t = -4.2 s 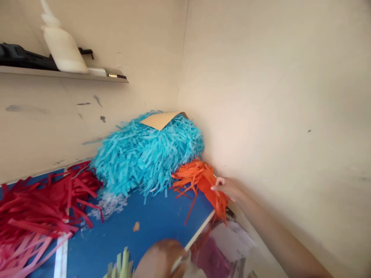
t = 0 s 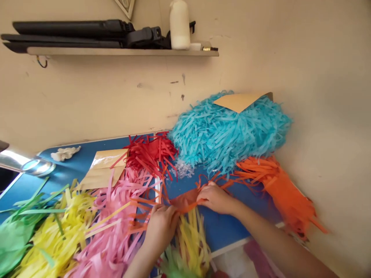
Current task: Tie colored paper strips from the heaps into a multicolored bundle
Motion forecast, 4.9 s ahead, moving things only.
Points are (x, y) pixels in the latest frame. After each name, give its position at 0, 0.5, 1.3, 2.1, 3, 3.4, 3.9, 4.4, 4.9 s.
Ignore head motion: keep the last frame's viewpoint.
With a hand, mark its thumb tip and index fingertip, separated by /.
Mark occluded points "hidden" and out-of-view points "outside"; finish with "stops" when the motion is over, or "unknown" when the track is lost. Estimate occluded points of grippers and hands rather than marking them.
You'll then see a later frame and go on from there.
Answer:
left hand: (176, 209)/(178, 213) (175, 205)/(173, 208) (175, 201)/(171, 207) (177, 205)/(182, 205) (173, 204)/(174, 209) (173, 202)/(171, 211) (175, 203)/(180, 201) (179, 201)/(181, 202) (175, 206)/(179, 207)
right hand: (196, 200)/(197, 204) (196, 196)/(196, 197) (192, 193)/(194, 195) (197, 190)/(195, 187) (193, 189)/(197, 192) (194, 188)/(198, 191) (191, 195)/(192, 194) (191, 192)/(194, 195) (193, 196)/(194, 198)

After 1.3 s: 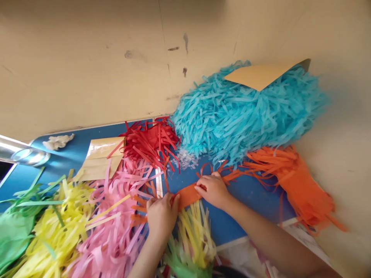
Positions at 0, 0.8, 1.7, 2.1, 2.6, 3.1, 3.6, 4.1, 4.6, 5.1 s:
left hand: (177, 195)/(173, 200) (179, 200)/(185, 199) (175, 199)/(176, 203) (175, 196)/(173, 204) (177, 197)/(182, 195) (181, 196)/(183, 197) (177, 200)/(182, 201) (175, 196)/(175, 201) (174, 199)/(184, 197) (180, 193)/(185, 194)

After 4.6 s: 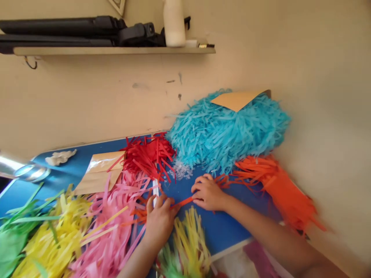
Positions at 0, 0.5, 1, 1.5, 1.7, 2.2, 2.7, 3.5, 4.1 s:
orange fringed paper piece: (184, 202) (186, 199) (188, 201) (190, 199) (189, 200) (183, 203) (184, 245) (177, 235) (181, 244)
left hand: (172, 207)/(181, 206) (178, 201)/(182, 202) (176, 205)/(179, 206) (179, 203)/(183, 201) (182, 205)/(188, 203) (178, 204)/(183, 202) (170, 230)/(173, 225) (175, 229)/(177, 227) (171, 231)/(170, 234)
right hand: (193, 197)/(194, 198) (187, 199)/(188, 196) (197, 197)/(199, 198) (198, 194)/(199, 195) (193, 196)/(195, 199) (185, 201)/(187, 205) (173, 229)/(178, 226) (180, 227)/(181, 224) (183, 197)/(182, 198)

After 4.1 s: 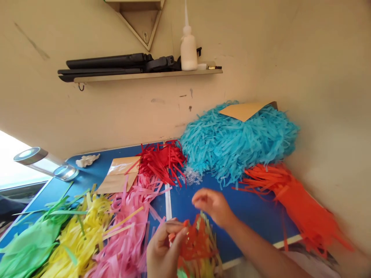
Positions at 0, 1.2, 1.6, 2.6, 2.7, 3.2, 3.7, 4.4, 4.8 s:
orange fringed paper piece: (193, 241) (196, 241) (197, 249) (199, 248) (201, 250) (209, 250) (212, 254) (220, 250) (213, 252)
left hand: (184, 228)/(183, 232) (189, 219)/(189, 222) (191, 221)/(193, 224) (201, 233)/(200, 230) (203, 234)/(202, 234) (208, 247)/(214, 251) (213, 248)/(210, 247) (236, 255)/(231, 261) (243, 273)/(235, 277)
right hand: (194, 200)/(193, 201) (197, 211)/(194, 213) (196, 220)/(197, 214) (201, 227)/(203, 230) (204, 228)/(206, 233) (216, 244)/(215, 249) (249, 269)/(247, 272) (258, 276)/outside outside

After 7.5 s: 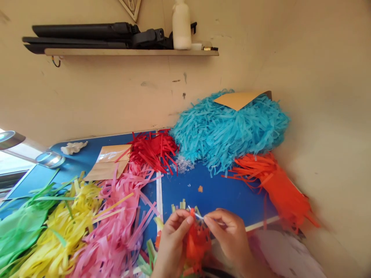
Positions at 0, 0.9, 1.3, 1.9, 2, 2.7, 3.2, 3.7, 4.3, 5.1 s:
white string: (199, 217) (306, 227) (253, 182) (250, 185) (248, 186) (196, 197) (196, 200) (199, 200) (195, 207) (199, 211)
orange fringed paper piece: (196, 242) (209, 250) stops
blue paper tassel: hidden hidden (195, 133) (193, 121) (190, 113) (191, 227) (193, 221) (193, 230) (187, 234) (189, 227)
left hand: (192, 218)/(187, 218) (219, 185)/(218, 186) (200, 127)/(202, 126) (193, 105)/(192, 108) (187, 95)/(187, 100) (198, 202)/(194, 205) (194, 215)/(194, 211) (198, 212)/(195, 215) (190, 207)/(190, 210) (200, 223)/(196, 211)
right hand: (205, 216)/(203, 225) (323, 190)/(314, 201) (264, 187)/(257, 196) (260, 191)/(252, 199) (258, 192)/(250, 200) (199, 203)/(199, 209) (199, 206)/(199, 213) (198, 205)/(201, 212) (202, 207)/(200, 219) (198, 215)/(197, 222)

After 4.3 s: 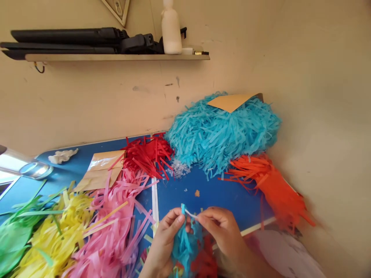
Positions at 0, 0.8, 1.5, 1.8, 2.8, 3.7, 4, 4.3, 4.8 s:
multicolored paper tassel bundle: (188, 269) (188, 269) (178, 221) (176, 213) stops
blue paper tassel: (185, 241) (188, 232) (193, 230) stops
red fringed paper piece: (147, 155) (147, 155) (147, 155) (147, 155) (148, 146) (149, 146) (145, 147) stops
left hand: (186, 215)/(186, 218) (197, 231)/(193, 218) unknown
right hand: (199, 215)/(197, 227) (195, 223)/(194, 231) unknown

